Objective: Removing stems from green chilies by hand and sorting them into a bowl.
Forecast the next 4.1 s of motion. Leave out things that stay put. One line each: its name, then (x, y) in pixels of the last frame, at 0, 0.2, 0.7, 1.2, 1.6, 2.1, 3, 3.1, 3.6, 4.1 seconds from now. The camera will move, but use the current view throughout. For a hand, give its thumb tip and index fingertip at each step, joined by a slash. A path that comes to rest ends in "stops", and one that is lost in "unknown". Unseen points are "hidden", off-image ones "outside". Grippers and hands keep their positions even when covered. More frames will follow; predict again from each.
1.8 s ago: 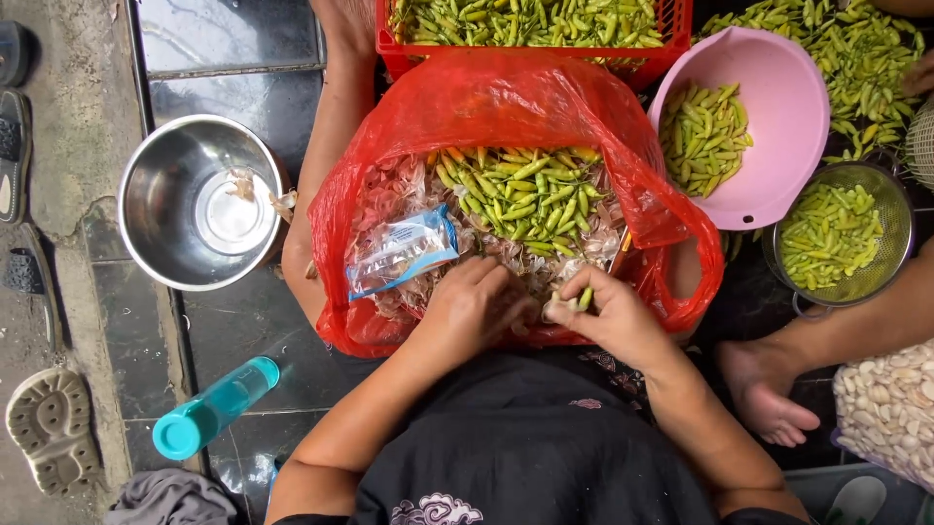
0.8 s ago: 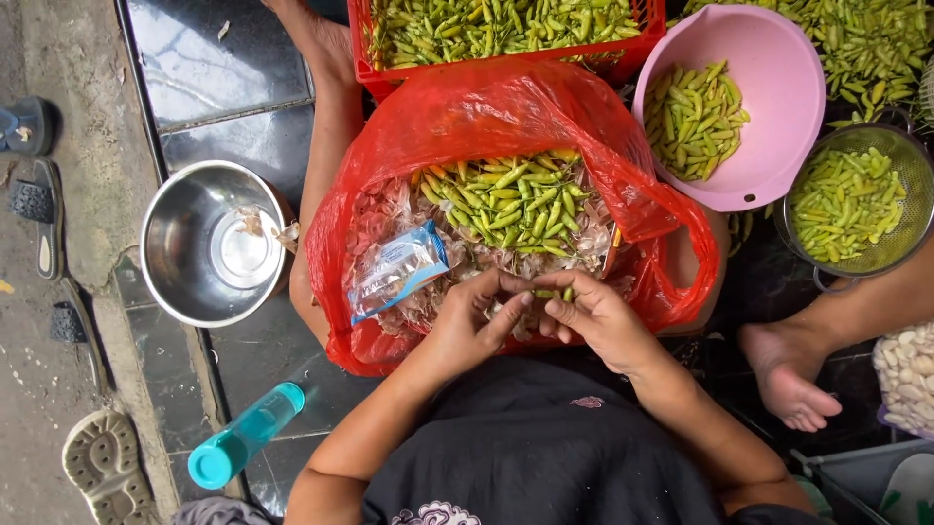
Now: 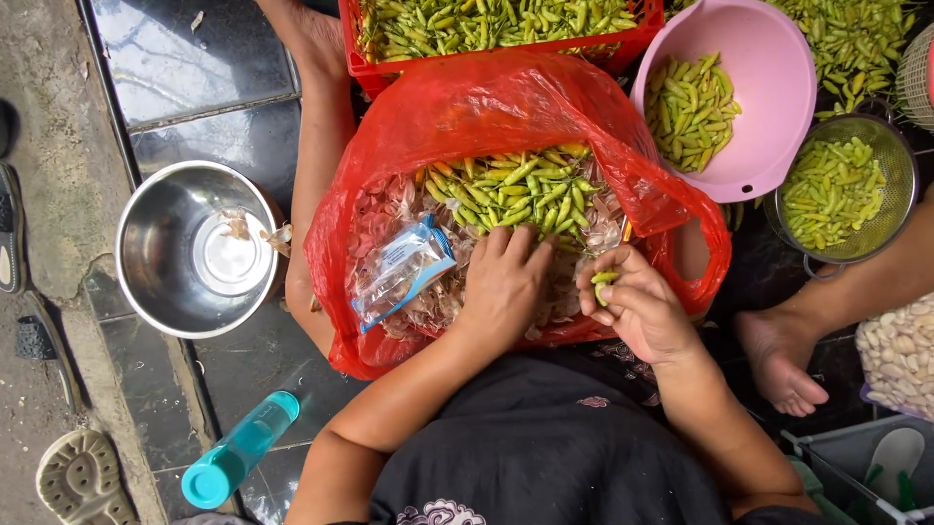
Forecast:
handful of green chilies: (603, 283) (608, 280) (579, 275) (625, 272) (630, 289) (589, 290) hidden hidden hidden (587, 271)
left hand: (545, 256)/(552, 239) (551, 248)/(547, 248) (548, 284)/(540, 279) (547, 288)/(532, 271) (574, 267)/(565, 263) (554, 296)/(546, 296) (538, 303)/(533, 301) (541, 305)/(533, 300) (541, 303)/(539, 290) (540, 301)/(541, 275)
right hand: (603, 293)/(600, 265) (605, 278)/(597, 263) (575, 282)/(570, 271) (634, 268)/(631, 259) (637, 274)/(635, 264) (556, 296)/(559, 283) (545, 265)/(548, 250) (538, 266)/(546, 246) (543, 265)/(544, 250) (584, 277)/(573, 264)

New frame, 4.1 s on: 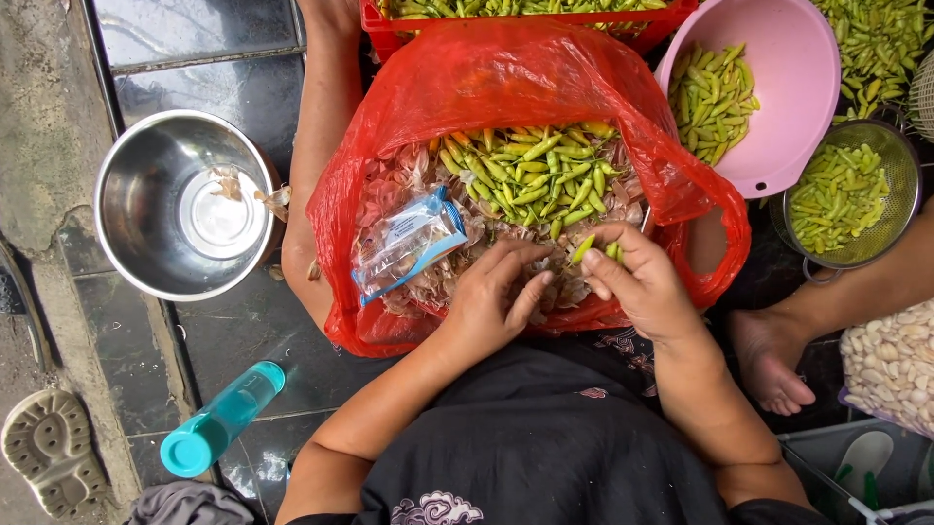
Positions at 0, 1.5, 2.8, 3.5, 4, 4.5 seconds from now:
handful of green chilies: (595, 249) (566, 244) (564, 265) (566, 263) (562, 263) (556, 280)
clear and blue plastic wrapper: (409, 245) (387, 245) (395, 246) (392, 251) (396, 259) (396, 259)
left hand: (549, 277)/(551, 250) (495, 240)/(485, 239) (532, 289)/(534, 294) (517, 250)/(508, 248) (528, 276)/(531, 288) (536, 280)/(538, 297)
right hand: (592, 255)/(581, 242) (550, 242)/(551, 229) (566, 238)/(552, 249) (533, 260)/(531, 229) (549, 260)/(538, 249) (557, 264)/(539, 265)

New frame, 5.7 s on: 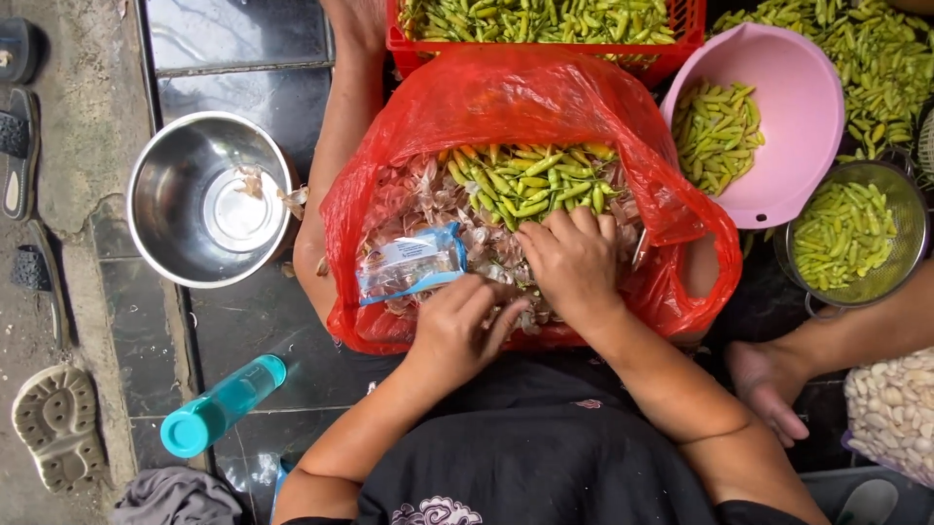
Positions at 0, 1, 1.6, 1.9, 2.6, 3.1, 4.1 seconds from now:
handful of green chilies: hidden (525, 243) (514, 267) (518, 269) (659, 196) (615, 203) (544, 214)
left hand: (522, 296)/(514, 292) (471, 240)/(464, 233) (483, 251)/(479, 263) (488, 256)/(482, 268) (511, 228)/(518, 197) (520, 204)/(511, 194) (527, 238)/(522, 238)
right hand: (519, 233)/(527, 227) (526, 258)/(529, 246) (509, 279)/(508, 263) (519, 273)/(510, 261) (697, 142)/(656, 165) (578, 203)/(582, 169) (554, 194)/(538, 197)

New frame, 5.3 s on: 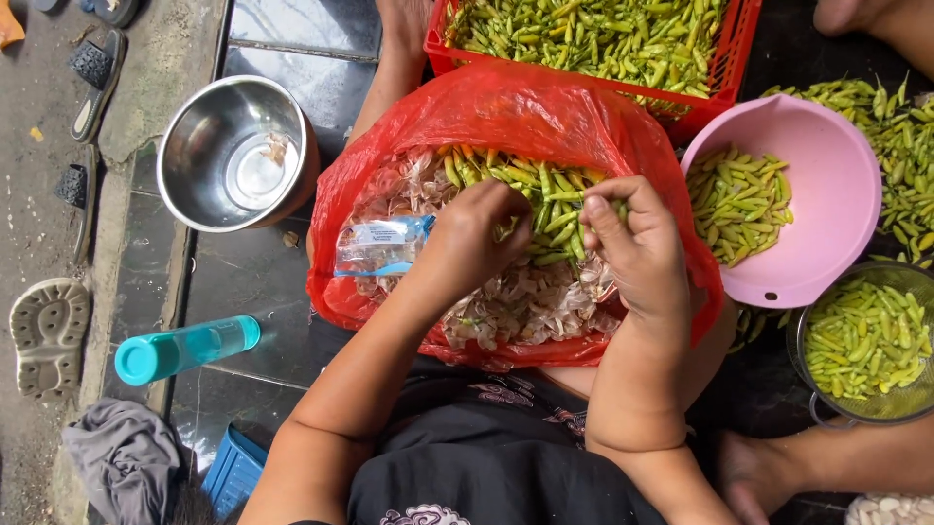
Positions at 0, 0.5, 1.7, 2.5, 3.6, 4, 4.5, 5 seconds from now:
handful of green chilies: (613, 213) (558, 218) (555, 219) (610, 213) (567, 221) (568, 224) (615, 224) (596, 233)
left hand: (527, 219)/(523, 212) (519, 205)/(522, 216) (514, 199)/(516, 205) (508, 225)/(517, 216) (529, 215)/(524, 212) (530, 225)/(519, 224) (530, 237)/(538, 234) (536, 233)/(532, 217)
right hand: (592, 199)/(588, 194) (540, 215)/(542, 204) (541, 216)/(538, 199) (602, 213)/(597, 192) (536, 218)/(537, 205) (534, 218)/(536, 211) (635, 183)/(625, 195) (607, 184)/(595, 194)

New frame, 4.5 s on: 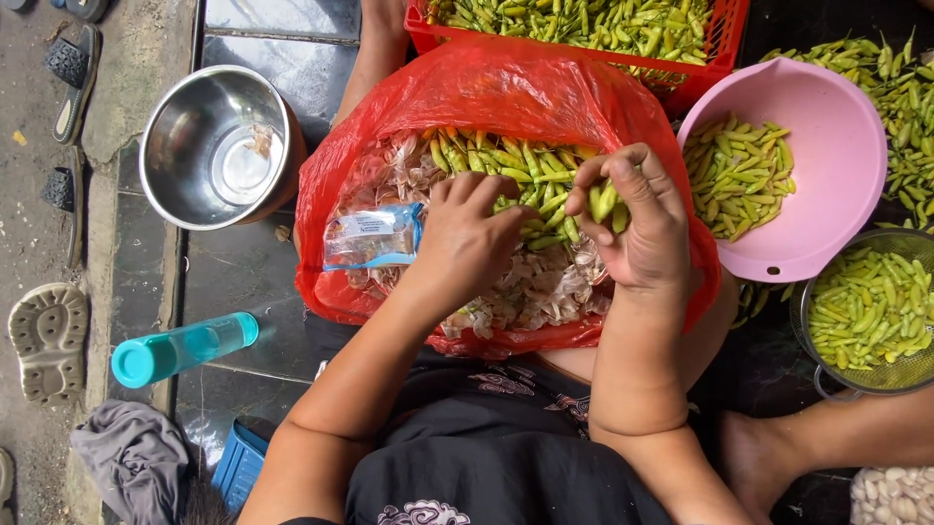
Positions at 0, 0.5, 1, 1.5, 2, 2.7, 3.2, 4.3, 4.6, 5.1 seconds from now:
handful of green chilies: (606, 203) (587, 213) (556, 210) (584, 207) (587, 210) (552, 215) (577, 215) (549, 229) (594, 206) (603, 199)
left hand: (518, 220)/(527, 216) (525, 215)/(520, 199) (523, 216)/(516, 221) (530, 217)/(522, 206) (515, 208)/(510, 209) (512, 225)/(511, 233) (492, 206)/(499, 211) (502, 218)/(504, 227) (494, 240)/(508, 225) (526, 268)/(527, 249)
right hand: (624, 159)/(615, 172) (596, 161)/(585, 173) (544, 194)/(540, 192) (593, 167)/(570, 189) (592, 168)/(584, 173) (529, 204)/(525, 200) (577, 170)/(568, 177) (518, 232)/(511, 226) (577, 201)/(567, 193) (585, 191)/(582, 178)

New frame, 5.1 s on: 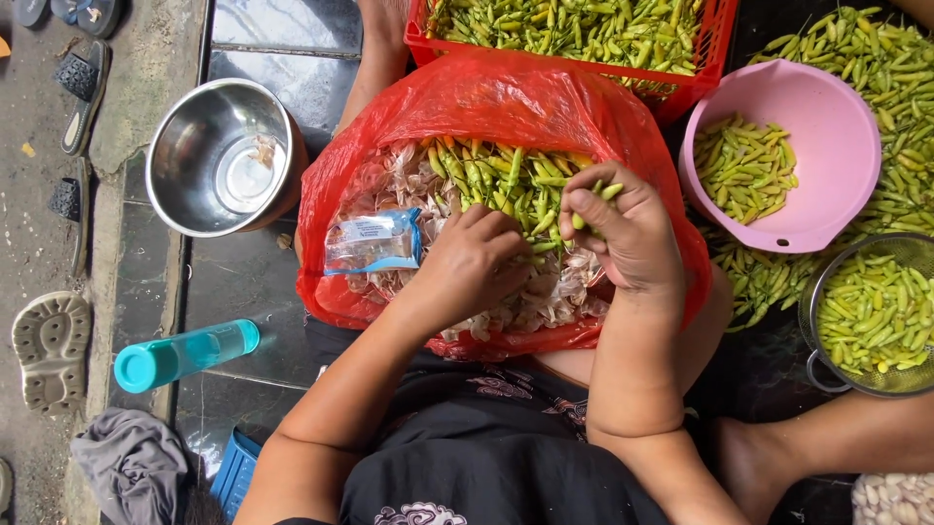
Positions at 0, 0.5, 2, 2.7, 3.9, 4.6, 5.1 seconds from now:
handful of green chilies: (595, 204) (674, 198) hidden hidden hidden hidden hidden
handful of green chilies: hidden hidden (518, 217) (524, 227) (505, 226) (570, 202) (573, 206)
left hand: (522, 273)/(522, 254) (534, 222)/(527, 175) (493, 216)/(492, 213) (504, 218)/(506, 215) (476, 222)/(491, 230) (499, 280)/(500, 283) (493, 233)/(470, 223)
right hand: (578, 196)/(575, 184) (694, 162)/(681, 156) (520, 222)/(514, 212) (547, 203)/(525, 196) (508, 227)/(510, 214) (589, 186)/(578, 186) (586, 176)/(576, 181)

